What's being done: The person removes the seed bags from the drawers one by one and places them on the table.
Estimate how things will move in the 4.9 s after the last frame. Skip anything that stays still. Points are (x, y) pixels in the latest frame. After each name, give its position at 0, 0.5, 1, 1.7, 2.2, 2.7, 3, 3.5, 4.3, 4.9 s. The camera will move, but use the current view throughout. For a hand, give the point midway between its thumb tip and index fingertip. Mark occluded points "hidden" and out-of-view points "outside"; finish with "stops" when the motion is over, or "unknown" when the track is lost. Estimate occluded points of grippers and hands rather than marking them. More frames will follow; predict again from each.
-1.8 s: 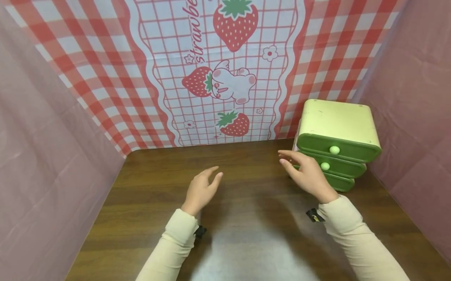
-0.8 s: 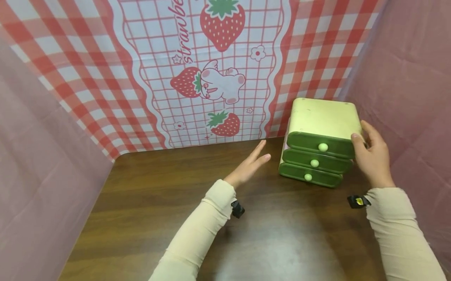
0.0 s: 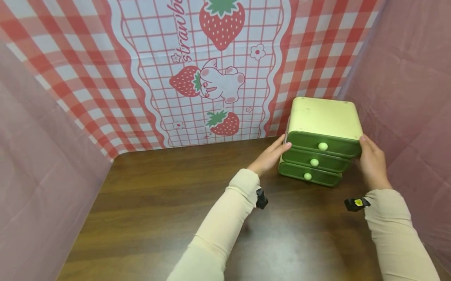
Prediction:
small green three-drawer cabinet: (321, 137) (321, 137) (316, 138) (296, 141) (278, 143) (258, 145) (246, 147) (233, 152) (232, 153) (232, 149)
green top drawer with round knob: (323, 145) (323, 145) (318, 146) (298, 150) (278, 152) (261, 155) (248, 158) (237, 164) stops
left hand: (290, 138) (293, 140) (287, 143) (268, 149) (250, 152) (230, 158) (218, 162) (205, 170) (200, 169) (201, 149)
right hand: (364, 136) (360, 138) (357, 140) (338, 140) (316, 140) (296, 141) (283, 142) (271, 146) (272, 147) (269, 153)

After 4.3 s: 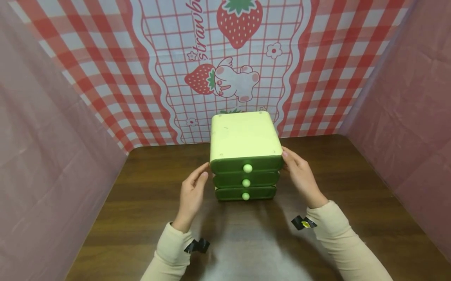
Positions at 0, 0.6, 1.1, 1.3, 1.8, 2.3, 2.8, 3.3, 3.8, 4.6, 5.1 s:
green top drawer with round knob: (247, 165) (247, 165) (247, 165) (248, 165) (248, 166) (250, 171) (251, 180) (253, 188) stops
left hand: (212, 167) (213, 147) (218, 144) stops
right hand: (285, 148) (282, 154) (252, 172) (249, 171) (248, 171) (249, 180) (251, 195) (254, 209) (254, 211) (280, 205) (276, 168)

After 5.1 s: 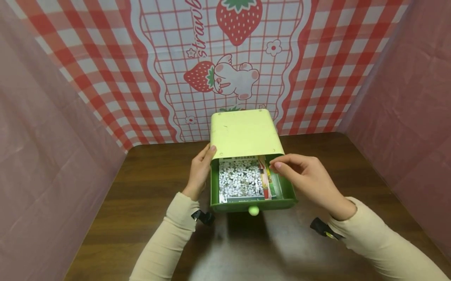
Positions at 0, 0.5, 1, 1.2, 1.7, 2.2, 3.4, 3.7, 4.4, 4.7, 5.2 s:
right hand: (276, 167) (257, 172) (250, 181) (251, 182) (247, 181) (247, 181) (257, 165) (257, 170) (260, 178) (262, 175) (270, 173)

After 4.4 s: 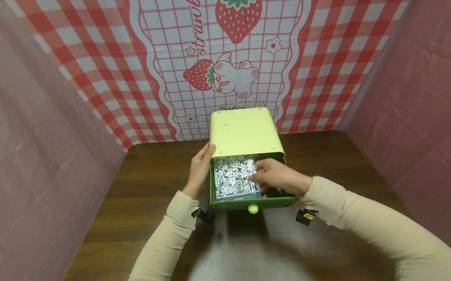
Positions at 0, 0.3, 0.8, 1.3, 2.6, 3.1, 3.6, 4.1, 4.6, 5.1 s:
seed packet with white flowers: (236, 176) (239, 175) (245, 176) (250, 183) (304, 124) (298, 129) (293, 149) (294, 159) stops
right hand: (259, 177) (262, 173) (270, 171) (269, 181) (321, 130) (319, 132) (310, 149) (307, 160) (306, 166) (305, 170)

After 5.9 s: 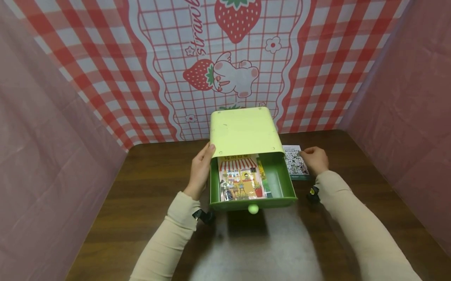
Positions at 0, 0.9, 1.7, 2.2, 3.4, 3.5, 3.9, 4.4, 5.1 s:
right hand: (305, 152) (283, 137) (249, 177) (248, 178) (246, 180) (246, 180) (246, 176) (252, 166) (258, 163)

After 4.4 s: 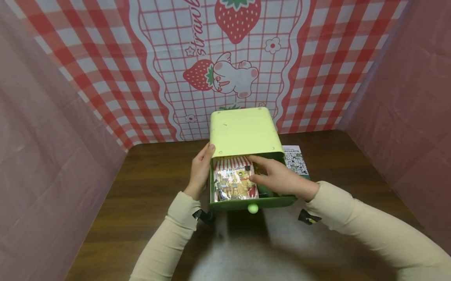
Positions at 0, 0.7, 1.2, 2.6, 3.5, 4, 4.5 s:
pink illustrated seed packet: (235, 178) (236, 178) (236, 178) (250, 175) (261, 192) (287, 142) (318, 121)
right hand: (251, 165) (258, 163) (254, 177) (265, 171) (277, 185) (304, 148) (333, 128)

